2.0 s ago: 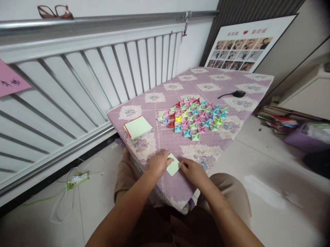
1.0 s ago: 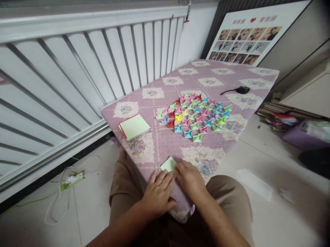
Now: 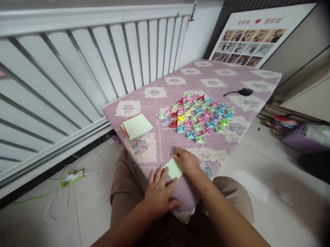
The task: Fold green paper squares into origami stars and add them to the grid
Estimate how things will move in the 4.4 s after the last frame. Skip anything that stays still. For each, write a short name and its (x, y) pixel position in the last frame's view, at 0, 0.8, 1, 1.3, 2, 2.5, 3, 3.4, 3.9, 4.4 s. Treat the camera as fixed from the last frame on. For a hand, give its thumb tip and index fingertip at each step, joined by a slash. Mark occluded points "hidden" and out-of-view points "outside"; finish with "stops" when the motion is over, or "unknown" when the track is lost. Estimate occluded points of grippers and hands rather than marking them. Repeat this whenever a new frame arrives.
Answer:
left hand: (179, 205)/(177, 179) (172, 196)/(168, 171) (171, 196)/(171, 172) (172, 199)/(174, 176) (172, 204)/(175, 180) (173, 204)/(174, 182) unknown
right hand: (174, 155)/(177, 157) (170, 172)/(173, 172) (172, 175)/(176, 175) (177, 176)/(181, 176) (187, 167)/(186, 165) (169, 182)/(169, 161) (178, 165)/(176, 162) (179, 166)/(180, 164) (179, 168)/(178, 160) (179, 168)/(177, 162)

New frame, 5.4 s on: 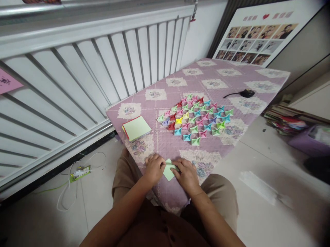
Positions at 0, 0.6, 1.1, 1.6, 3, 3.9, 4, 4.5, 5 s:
left hand: (164, 164)/(165, 165) (164, 167)/(164, 167) (163, 167)/(163, 168) (163, 168)/(162, 168) (161, 172)/(162, 171) (164, 174)/(168, 171) (164, 174)/(169, 171) (161, 174)/(165, 170) (157, 173)/(160, 167)
right hand: (173, 168)/(172, 163) (173, 168)/(173, 168) (173, 168)/(174, 170) (173, 168)/(174, 170) (175, 172)/(173, 172) (177, 173)/(173, 171) (178, 173)/(174, 170) (167, 185)/(166, 171) (168, 186)/(166, 172)

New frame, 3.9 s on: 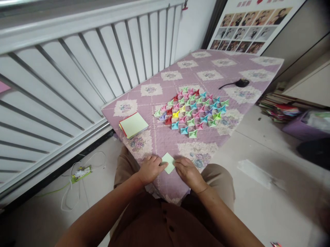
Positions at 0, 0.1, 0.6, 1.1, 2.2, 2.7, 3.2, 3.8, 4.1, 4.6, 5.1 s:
left hand: (163, 167)/(167, 165) (163, 168)/(168, 165) (160, 168)/(164, 164) (156, 167)/(159, 161) (166, 174)/(171, 166) stops
right hand: (176, 166)/(172, 164) (177, 166)/(173, 163) (166, 178)/(165, 165) (168, 179)/(165, 166) (173, 160)/(172, 153) (172, 159)/(171, 158) (173, 156)/(172, 158) (172, 157)/(171, 157) (172, 156)/(171, 158) (172, 158)/(170, 157) (172, 162)/(173, 164)

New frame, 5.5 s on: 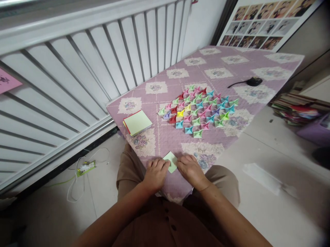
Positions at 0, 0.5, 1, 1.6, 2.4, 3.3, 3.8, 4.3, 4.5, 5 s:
left hand: (165, 170)/(169, 162) (166, 172)/(171, 164) (167, 173)/(173, 167) (166, 175)/(172, 169) (166, 177)/(172, 170) (165, 177)/(172, 171) (160, 174)/(166, 166) (166, 162)/(164, 157) stops
right hand: (176, 165)/(175, 165) (178, 166)/(174, 165) (178, 166)/(174, 165) (180, 165)/(178, 163) (176, 158)/(182, 147) (182, 157)/(181, 154) (176, 162)/(178, 160) stops

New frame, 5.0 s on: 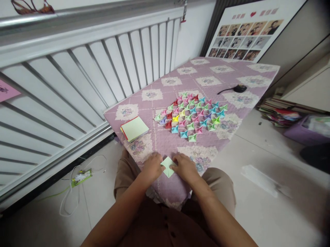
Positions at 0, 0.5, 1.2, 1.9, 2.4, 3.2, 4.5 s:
left hand: (163, 167)/(162, 162) (163, 166)/(164, 166) (162, 160)/(164, 160) (162, 175)/(161, 175) (161, 172)/(159, 174) (161, 169)/(158, 172) (166, 173)/(168, 172)
right hand: (173, 167)/(174, 162) (173, 166)/(173, 161) (170, 160)/(169, 161) (171, 174)/(169, 174) (172, 170)/(175, 173) stops

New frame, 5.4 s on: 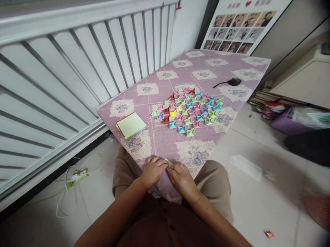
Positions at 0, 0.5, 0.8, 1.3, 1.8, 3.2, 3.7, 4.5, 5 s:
left hand: (164, 168)/(169, 166) (159, 166)/(163, 158) (161, 171)/(163, 167) (160, 178)/(162, 170) (163, 177)/(166, 168) (157, 177)/(159, 169) (160, 178)/(163, 168) (165, 175)/(170, 168) (165, 176)/(171, 169)
right hand: (170, 171)/(166, 169) (169, 173)/(165, 169) (169, 173)/(165, 169) (171, 173)/(167, 169) (179, 171)/(177, 168) (166, 156)/(170, 147) (167, 158)/(171, 148) (176, 164)/(179, 153) (179, 168)/(173, 166)

